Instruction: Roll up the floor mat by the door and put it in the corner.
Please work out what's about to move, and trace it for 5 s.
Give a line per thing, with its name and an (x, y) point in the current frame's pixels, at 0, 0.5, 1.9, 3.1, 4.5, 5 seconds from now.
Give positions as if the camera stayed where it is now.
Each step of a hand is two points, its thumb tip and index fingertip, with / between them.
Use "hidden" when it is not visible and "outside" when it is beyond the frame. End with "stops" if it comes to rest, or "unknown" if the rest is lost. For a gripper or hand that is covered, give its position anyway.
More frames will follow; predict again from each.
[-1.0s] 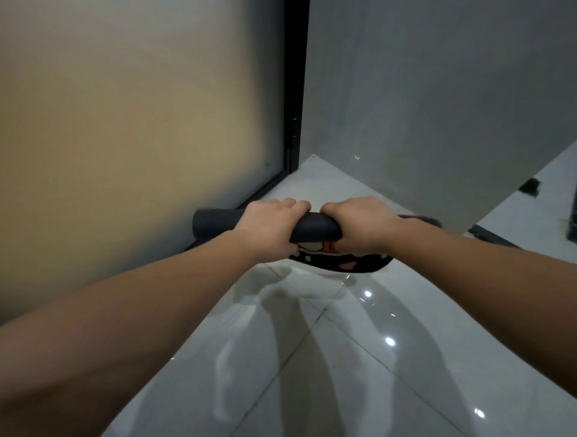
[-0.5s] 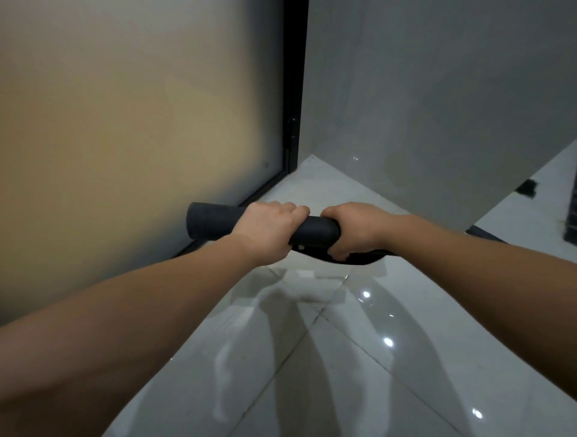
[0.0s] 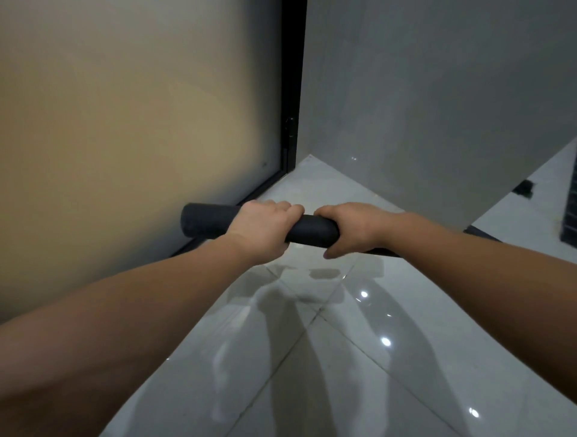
dark rolled floor mat: (307, 230) (306, 229) (292, 241) outside hidden outside
left hand: (287, 231)/(296, 212) (288, 231)/(296, 213) (280, 259)/(283, 238) outside outside outside
right hand: (324, 254)/(315, 228) (329, 248)/(319, 224) (341, 245)/(325, 227) (24, 418)/outside outside outside

